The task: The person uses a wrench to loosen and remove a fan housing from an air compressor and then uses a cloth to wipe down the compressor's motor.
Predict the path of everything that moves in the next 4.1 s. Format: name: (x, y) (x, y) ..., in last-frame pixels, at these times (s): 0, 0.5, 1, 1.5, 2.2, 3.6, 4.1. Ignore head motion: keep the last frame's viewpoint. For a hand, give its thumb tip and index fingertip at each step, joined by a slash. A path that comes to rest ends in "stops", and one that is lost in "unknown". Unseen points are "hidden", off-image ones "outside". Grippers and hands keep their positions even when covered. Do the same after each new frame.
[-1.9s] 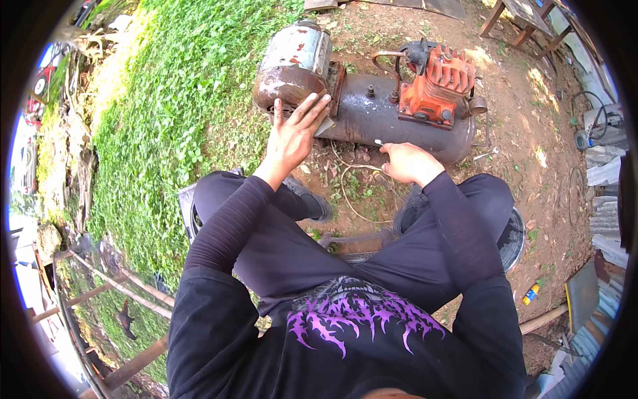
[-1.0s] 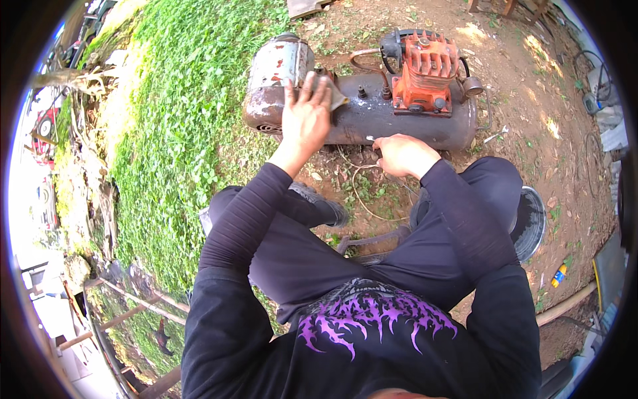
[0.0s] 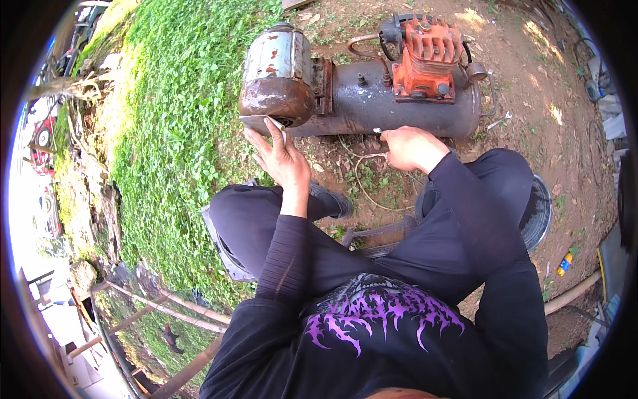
grey sandpaper-like cloth: (257, 123) (301, 113) (284, 84) (245, 120) (257, 90) (249, 82) (249, 94)
small slim white-tipped tool: (379, 131) (361, 139) (368, 136) (366, 135) (368, 141) (364, 141) (363, 145)
left hand: (291, 134)/(273, 113) (308, 116)/(290, 97) (296, 113)/(297, 88) (259, 114)/(236, 115) (279, 96)/(260, 80) (248, 84)/(254, 85) (247, 99)/(246, 91)
right hand: (393, 155)/(389, 142) (381, 153)/(375, 149) (385, 154)/(376, 143) (383, 156)/(375, 141) (386, 159)/(377, 145) (382, 159)/(374, 145) (381, 163)/(373, 148)

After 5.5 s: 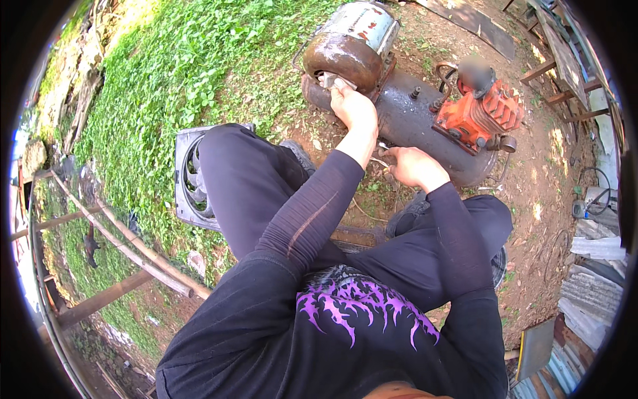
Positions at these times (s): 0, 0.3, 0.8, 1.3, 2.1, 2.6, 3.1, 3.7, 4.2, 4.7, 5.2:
grey sandpaper-like cloth: (333, 81) (331, 91) (328, 82) (324, 91) (312, 89) (320, 86) (303, 84) (336, 32) (346, 43) (339, 42) (315, 38)
small slim white-tipped tool: (384, 147) (390, 144) (399, 141) (400, 142) (399, 139) (405, 144) (405, 145) (406, 142) (591, 222) (495, 267) (462, 249)
left hand: (334, 78)/(344, 75) (327, 85)/(340, 87) (334, 82)/(340, 77) (335, 86)/(347, 80) (322, 88)/(336, 82) (333, 82)/(348, 76) (301, 72)/(311, 65) (344, 66)/(351, 46) (341, 68)/(352, 52) (334, 67)/(347, 53) (299, 60)/(309, 46)
right hand: (391, 168)/(391, 153) (397, 167)/(395, 150) (405, 168)/(401, 151) (409, 169)/(404, 153) (406, 166)/(402, 150) (410, 171)/(407, 155) (411, 169)/(410, 152) (417, 155)/(417, 140) (578, 226)/(573, 223) (490, 268)/(487, 266) (453, 250)/(449, 253)

